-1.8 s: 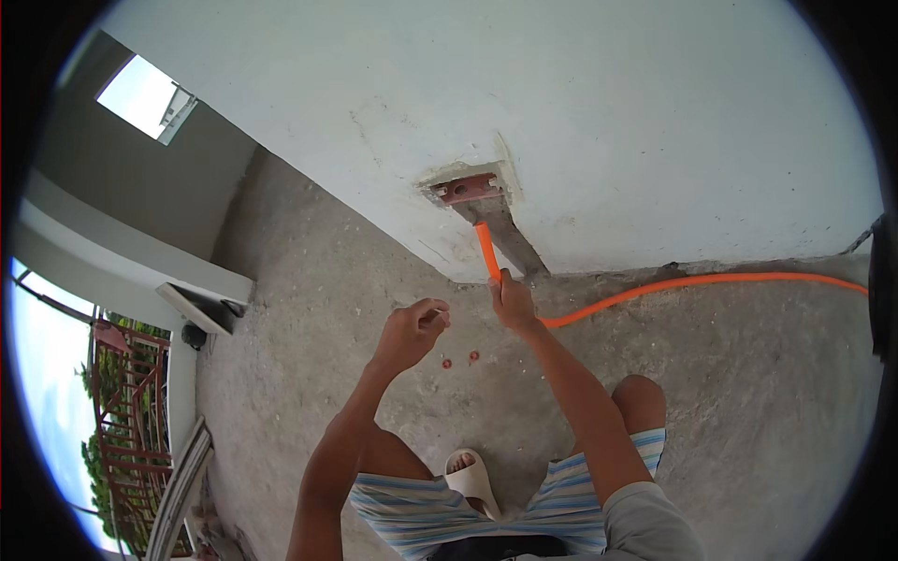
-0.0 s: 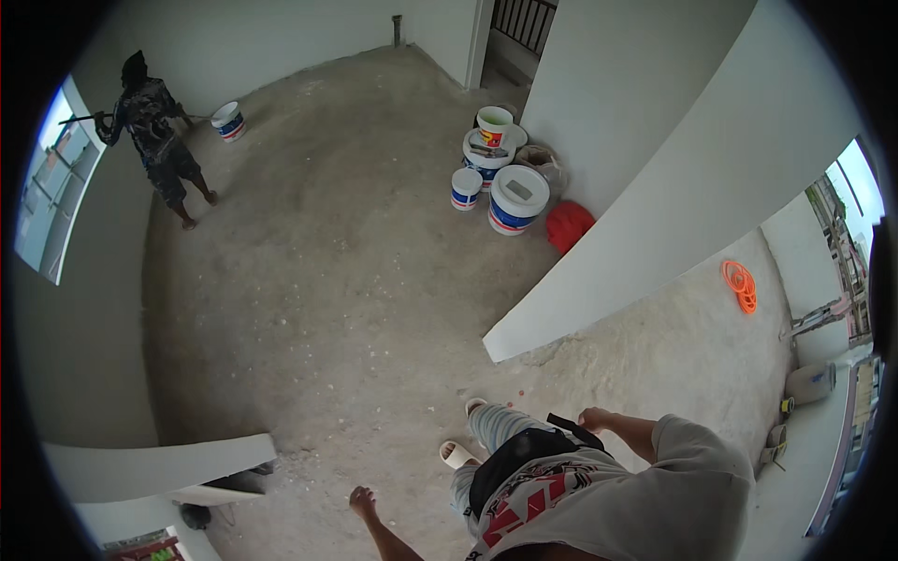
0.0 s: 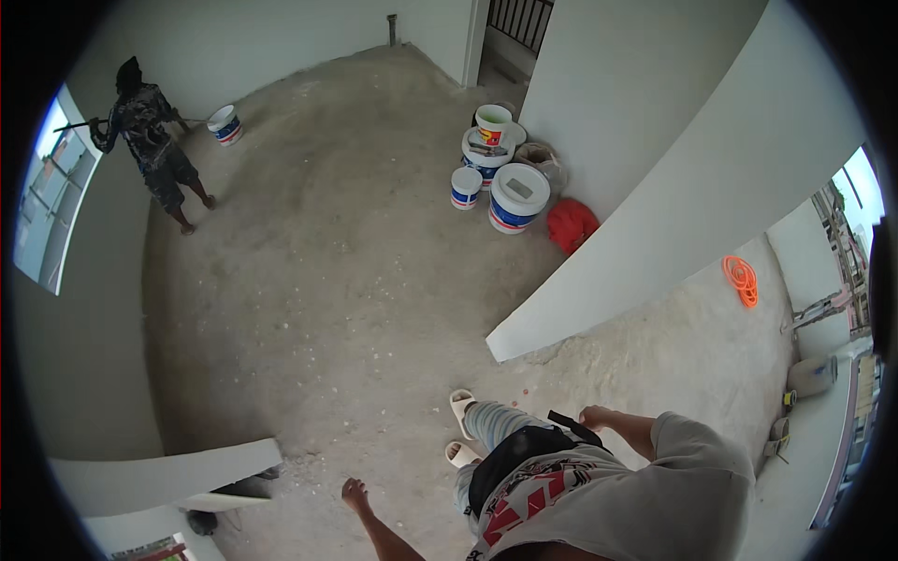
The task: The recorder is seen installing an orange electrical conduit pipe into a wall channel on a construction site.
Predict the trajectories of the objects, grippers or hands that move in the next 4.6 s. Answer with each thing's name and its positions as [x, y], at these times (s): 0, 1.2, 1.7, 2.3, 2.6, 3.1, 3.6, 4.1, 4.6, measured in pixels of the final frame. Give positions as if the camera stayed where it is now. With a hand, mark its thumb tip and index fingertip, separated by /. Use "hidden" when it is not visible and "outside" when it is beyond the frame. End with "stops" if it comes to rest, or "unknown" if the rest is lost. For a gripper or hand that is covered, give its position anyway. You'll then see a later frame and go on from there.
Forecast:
wide putty scraper with wooden handle: hidden [477, 133] [486, 140] [472, 108] [466, 65] [440, 86] [380, 213] [490, 496] [686, 531]
left hand: [355, 480]/[353, 477] [299, 153]/[300, 156] [356, 123]/[353, 128] [434, 98]/[431, 102] [457, 91]/[458, 99] [437, 115]/[443, 123] [405, 232]/[418, 244] [490, 469]/[490, 469] [652, 503]/[651, 500]
right hand: [574, 424]/[578, 424] [458, 170]/[462, 178] [476, 157]/[489, 162] [467, 133]/[467, 136] [462, 97]/[462, 99] [425, 120]/[421, 124] [380, 238]/[374, 241] [462, 470]/[456, 471] [645, 526]/[639, 528]

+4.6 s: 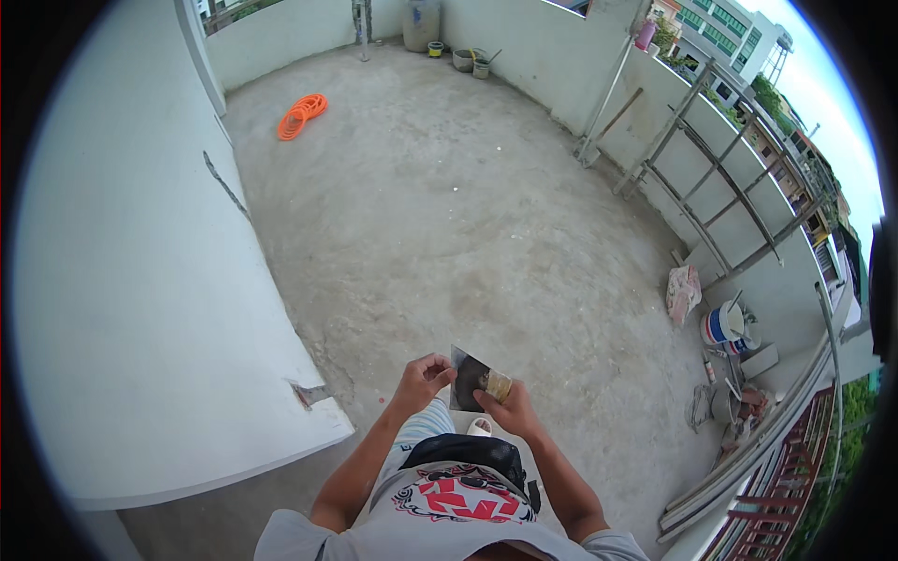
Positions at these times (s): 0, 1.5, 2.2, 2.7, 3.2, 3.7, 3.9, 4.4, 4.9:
orange corrugated conduit coil: [302, 116] [302, 116] [302, 116] [303, 113] [277, 85] stops
wide putty scraper with wooden handle: [477, 381] [388, 77] [358, 69] [346, 71] [271, 64] stops
left hand: [452, 372]/[450, 370] [313, 103]/[311, 107] [303, 102]/[301, 107] [302, 110]/[299, 116] [284, 81]/[286, 85] [284, 74]/[285, 80] stops
right hand: [477, 392]/[481, 395] [403, 93]/[410, 93] [376, 76]/[379, 76] [360, 72]/[362, 71] [289, 69]/[288, 69] [283, 64]/[282, 64] stops

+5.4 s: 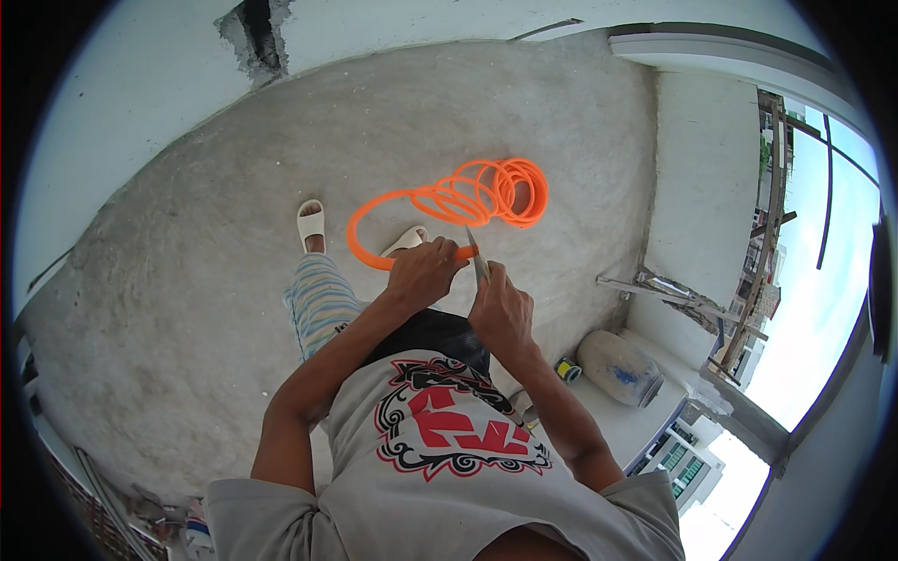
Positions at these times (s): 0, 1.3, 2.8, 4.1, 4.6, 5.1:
orange corrugated conduit coil: [474, 196] [461, 212] [467, 381] [228, 511] [177, 512] [106, 471]
wide putty scraper with wooden handle: [477, 259] [449, 260] [428, 454] [287, 514] [294, 464] [228, 441]
left hand: [460, 262]/[449, 236] [438, 276]/[427, 264] [351, 419]/[353, 404] [107, 465]/[116, 451] [102, 474]/[99, 466] [60, 434]/[57, 421]
right hand: [483, 283]/[485, 268] [455, 304]/[459, 289] [435, 470]/[439, 465] [279, 522]/[276, 514] [297, 476]/[300, 468] [224, 450]/[232, 445]

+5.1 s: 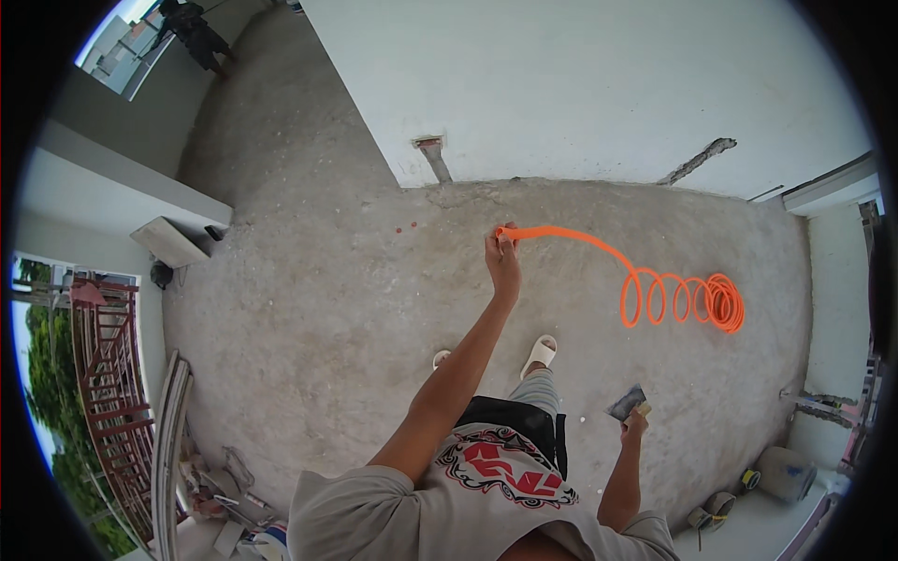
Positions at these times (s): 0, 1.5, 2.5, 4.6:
orange corrugated conduit coil: [659, 292] [519, 216] [578, 212] [525, 203]
wide putty scraper with wooden handle: [630, 405] [418, 245] stops
left hand: [506, 233]/[508, 222] [408, 176]/[411, 172] [394, 143]/[390, 147] [332, 141]/[330, 135]
right hand: [637, 406]/[636, 407] [439, 240]/[442, 237] [533, 171]/[525, 178] [463, 203]/[467, 200]

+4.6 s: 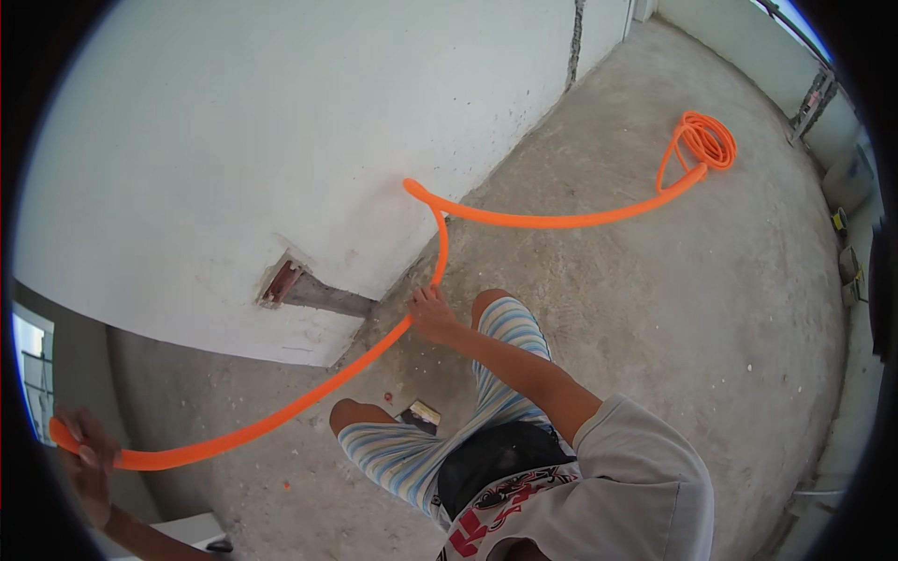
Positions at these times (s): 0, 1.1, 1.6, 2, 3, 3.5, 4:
orange corrugated conduit coil: [512, 220] [448, 271] [460, 234] [552, 286] [524, 267] [515, 282] [508, 274]
left hand: [88, 443]/[83, 432] [206, 459]/[205, 459] [292, 328]/[277, 322] [333, 322]/[326, 317] [293, 303]/[279, 294] [285, 303]/[272, 286] [283, 305]/[274, 290]
right hand: [417, 317]/[417, 307] [613, 144]/[630, 124] [377, 310]/[363, 268] [359, 340]/[364, 332] [324, 307]/[323, 299] stops

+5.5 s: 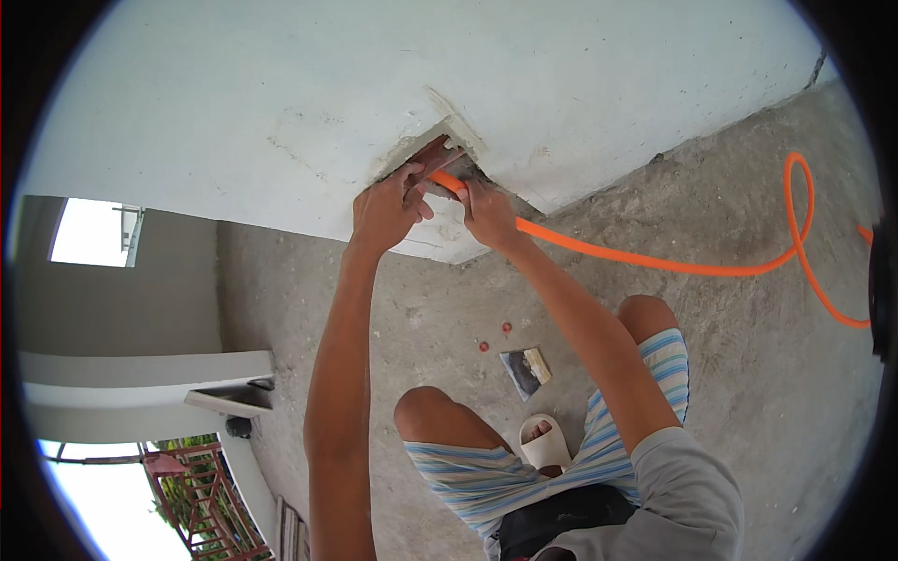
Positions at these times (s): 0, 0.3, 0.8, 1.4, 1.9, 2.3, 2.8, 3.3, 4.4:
orange corrugated conduit coil: [695, 268] [690, 263] [682, 247] [744, 284] [787, 285] [795, 277] [795, 248] [784, 268] [785, 259]
left hand: [421, 187]/[418, 173] [422, 192]/[418, 174] [424, 197]/[419, 172] [434, 191]/[424, 167] [460, 203]/[444, 191] [453, 184]/[435, 169] [434, 185]/[421, 177] [434, 184]/[418, 176] [478, 201]/[432, 184]
right hand: [460, 190]/[466, 192] [459, 186]/[463, 190] [462, 183]/[463, 203] [464, 199]/[471, 193] [477, 190]/[485, 180] [472, 193]/[479, 184] [482, 221]/[488, 219] [482, 212]/[490, 221] [484, 214]/[495, 228]

